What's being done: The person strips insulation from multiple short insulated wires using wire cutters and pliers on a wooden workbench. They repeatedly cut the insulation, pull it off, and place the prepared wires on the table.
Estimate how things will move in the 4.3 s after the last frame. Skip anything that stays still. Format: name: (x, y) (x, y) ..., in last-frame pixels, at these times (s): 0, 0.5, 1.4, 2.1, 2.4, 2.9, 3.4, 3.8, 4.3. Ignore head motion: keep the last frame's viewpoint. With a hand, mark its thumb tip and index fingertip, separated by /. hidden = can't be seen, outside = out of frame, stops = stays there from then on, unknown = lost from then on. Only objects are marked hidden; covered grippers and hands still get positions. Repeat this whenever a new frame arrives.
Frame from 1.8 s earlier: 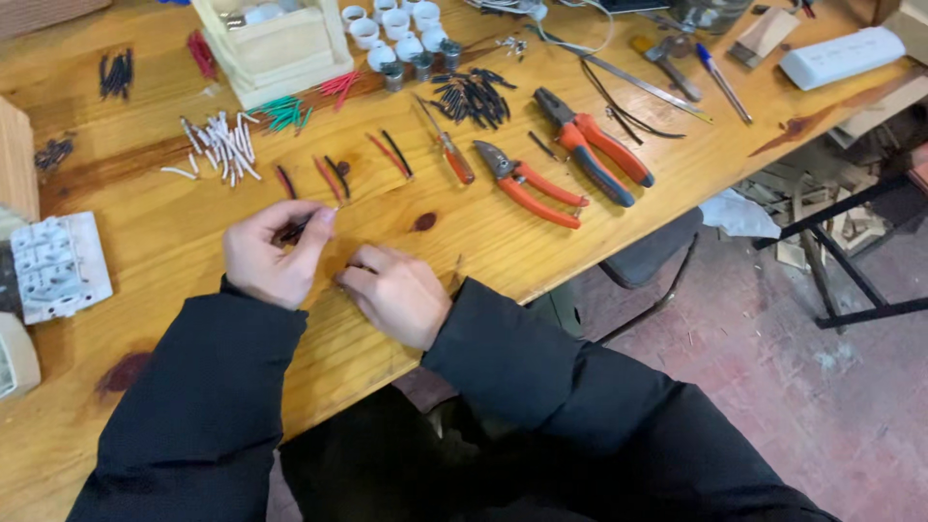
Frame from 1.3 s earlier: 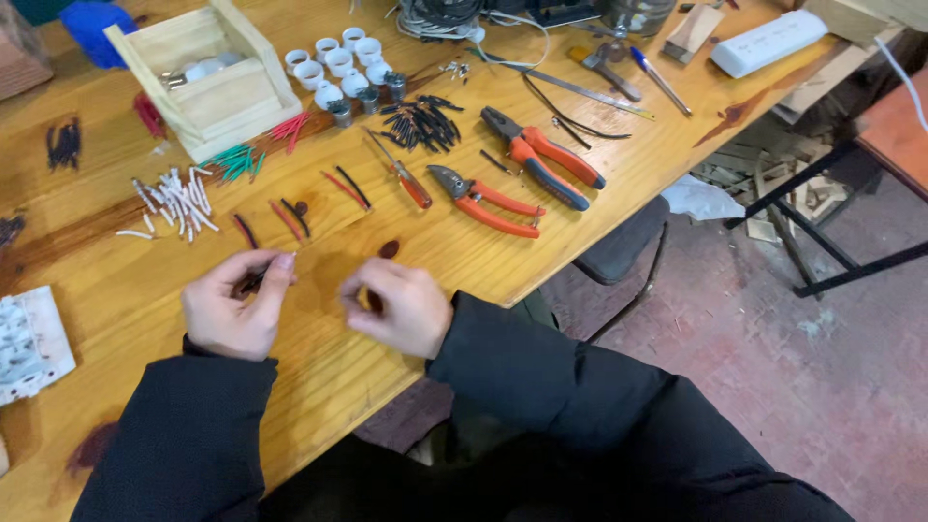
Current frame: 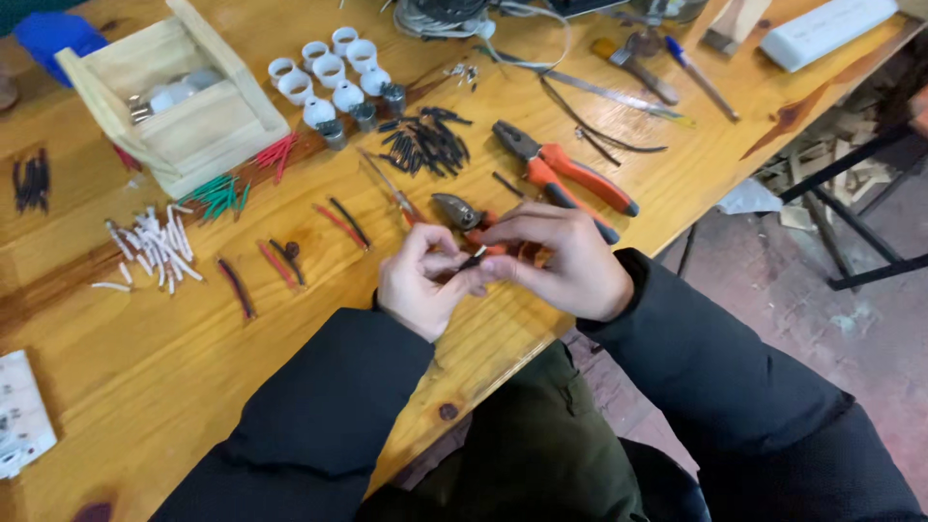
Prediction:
short black wire with stripped end: (471, 261) (479, 263) (564, 150) hidden hidden hidden (549, 139) stops
left hand: (492, 270)/(458, 257) (479, 268)/(485, 265) (453, 253)/(432, 221) (434, 244)/(420, 223) (416, 234)/(405, 217) (411, 229)/(409, 218) (414, 233)/(413, 225) (418, 238)/(417, 229) (417, 239)/(418, 233)
right hand: (476, 262)/(477, 238) (483, 264)/(479, 261) (563, 155)/(559, 138) (507, 135)/(508, 119) (477, 152)/(474, 140) (459, 154)/(455, 143) (495, 232)/(495, 211) (484, 247)/(503, 216) (499, 202)/(498, 187)

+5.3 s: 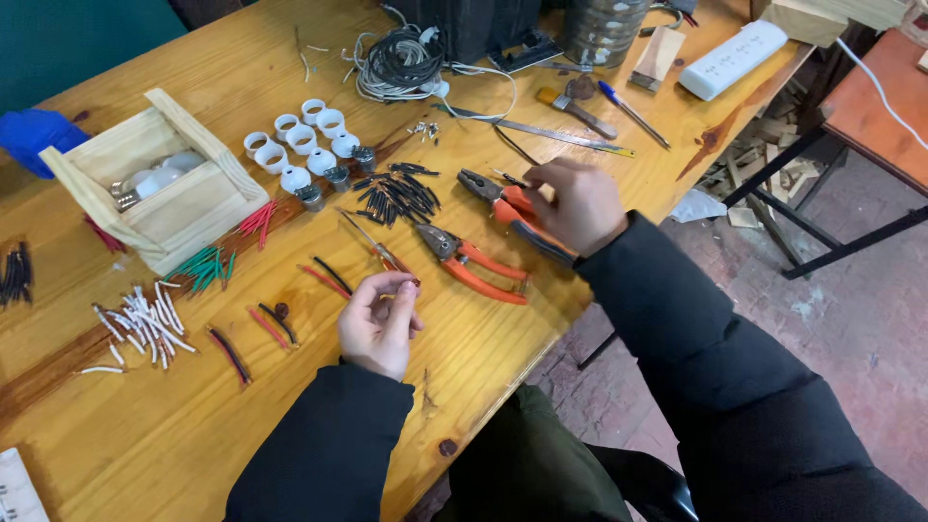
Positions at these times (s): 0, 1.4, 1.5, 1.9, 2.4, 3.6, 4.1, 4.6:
orange and grey combination pliers: (512, 206) (507, 203) (511, 201) (526, 176) (511, 270) (496, 368) (474, 389) (484, 395)
short black insulated wire: hidden (429, 299) (430, 300) (426, 283) (447, 307) (440, 349) hidden hidden
left hand: (410, 288)/(412, 281) (417, 301)/(426, 298) (419, 303)/(428, 301) (430, 303)/(429, 296) (446, 322)/(447, 312) (447, 382)/(449, 376) (438, 448)/(430, 416) (435, 455)/(442, 426)
right hand: (524, 187)/(527, 183) (498, 238)/(516, 201) (509, 241)/(526, 193) (511, 211)/(531, 182) (489, 301)/(487, 277) (478, 399)/(456, 336) (473, 393)/(455, 354) (477, 383)/(470, 355)

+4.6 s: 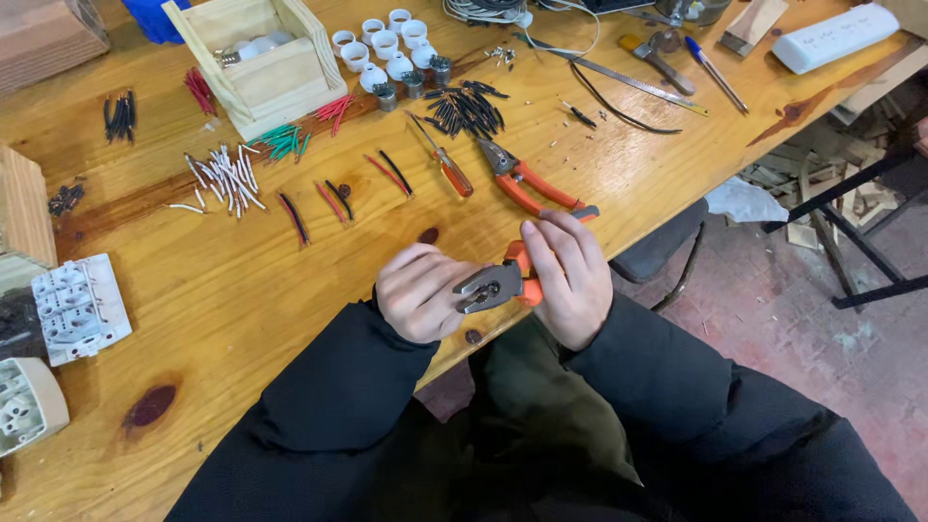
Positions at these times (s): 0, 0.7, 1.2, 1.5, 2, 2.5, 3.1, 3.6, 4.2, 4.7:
orange and grey combination pliers: (522, 278) (515, 264) (512, 254) (507, 252) (513, 244) (516, 239) (541, 202) (576, 150) (568, 143) (566, 154)
left hand: (478, 288)/(484, 279) (476, 280)/(476, 273) (490, 279)/(481, 239) (482, 275)/(477, 239) (467, 259)/(473, 262) (466, 258)/(461, 291) (459, 242)/(474, 259) (475, 250)/(475, 264) (476, 252)/(479, 268) (466, 242)/(481, 251)
right hand: (520, 257)/(521, 227) (505, 236)/(510, 218) (504, 262)/(507, 222) (529, 269)/(512, 210) (536, 254)/(528, 211) (530, 250)/(536, 219) (547, 230)/(542, 197) (564, 207)/(546, 167) (559, 175)/(585, 126) (547, 175)/(556, 174)

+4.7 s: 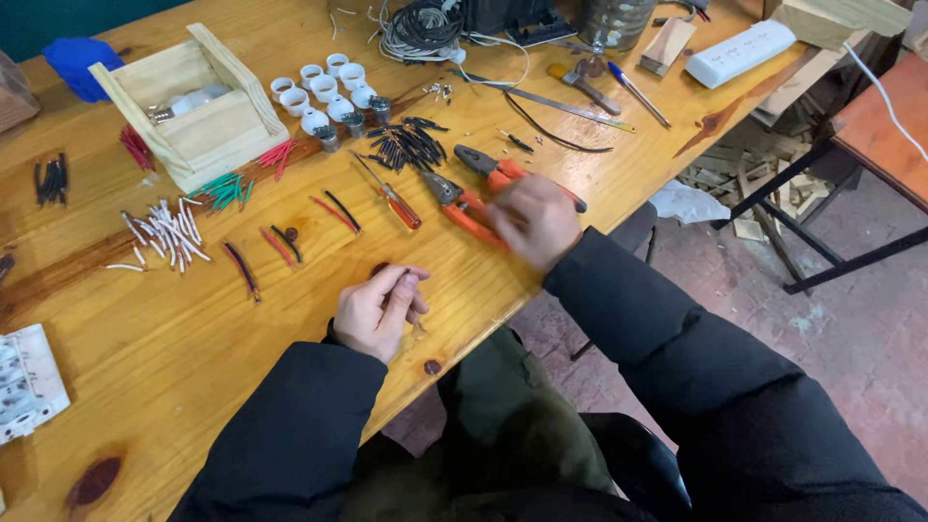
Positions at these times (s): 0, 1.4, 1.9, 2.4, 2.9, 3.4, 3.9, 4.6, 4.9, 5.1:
orange-handled cutters: (463, 204) (466, 220) (426, 239) (415, 271) (415, 277) (416, 281) stops
short black insulated wire: (403, 276) (381, 252) (358, 254) (351, 269) (358, 271) (360, 279) (358, 283) (358, 282) (366, 277) (368, 275)
left hand: (412, 276)/(428, 283) (377, 259)/(397, 252) (364, 259)/(373, 250) (360, 261)/(366, 254) (370, 266)/(373, 258) (376, 268)/(380, 268) (373, 268)/(379, 268) (371, 269)/(381, 270) (385, 270)/(377, 262) (374, 268)/(384, 263)
right hand: (488, 203)/(496, 201) (444, 249)/(455, 190) (402, 241)/(384, 189) (395, 274)/(374, 239) (402, 279)/(370, 238) (411, 283)/(372, 243) (417, 291)/(372, 246) (418, 292)/(375, 249) (421, 287)/(381, 244) (421, 286)/(379, 244)

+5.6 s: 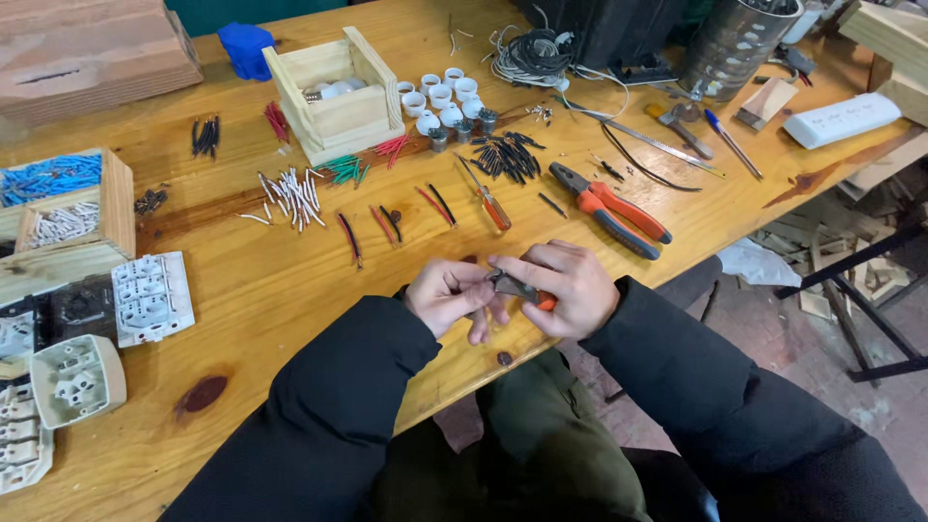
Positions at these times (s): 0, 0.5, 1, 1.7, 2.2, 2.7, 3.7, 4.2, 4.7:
orange-handled cutters: (535, 296) (539, 287) (538, 287) (545, 290) (539, 287) (538, 284) (549, 291) (543, 284) (556, 300)
short black insulated wire: (487, 281) (486, 274) (485, 279) (494, 285) (490, 277) (487, 275) (494, 290) (488, 282) (503, 323)
left hand: (499, 291)/(507, 304) (504, 281)/(509, 278) (508, 293)/(505, 276) (514, 291)/(522, 294) (500, 276)/(513, 273) (494, 279)/(496, 269) (510, 293)/(519, 306) (517, 286)/(509, 279) (532, 306)/(531, 330)
right hand: (519, 300)/(493, 265) (527, 288)/(502, 255) (525, 295)/(500, 259) (532, 298)/(501, 267) (526, 286)/(499, 253) (528, 281)/(501, 252) (532, 295)/(517, 269) (529, 284)/(513, 261) (536, 304)/(515, 285)

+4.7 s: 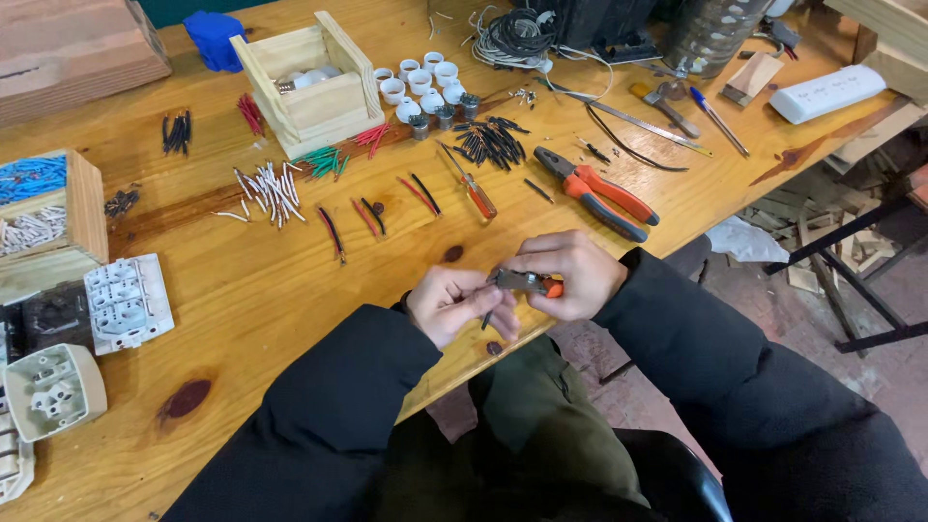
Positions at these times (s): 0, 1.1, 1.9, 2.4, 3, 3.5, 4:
orange-handled cutters: (542, 286) (533, 276) (544, 278) (529, 272) (514, 272) (502, 272) (526, 271)
short black insulated wire: (489, 310) (476, 279) (487, 286) (470, 275) (462, 262) (454, 264) (467, 274)
left hand: (518, 292)/(518, 317) (501, 279)/(498, 285) (497, 285)/(502, 303) (493, 273)/(498, 284) (471, 259)/(480, 259) (466, 263)/(468, 257) (490, 276)/(495, 276)
right hand: (522, 290)/(500, 272) (515, 281)/(502, 256) (520, 281)/(508, 270) (506, 278)/(501, 267) (504, 273)/(490, 248) (488, 275)/(478, 247) (505, 275)/(486, 248)

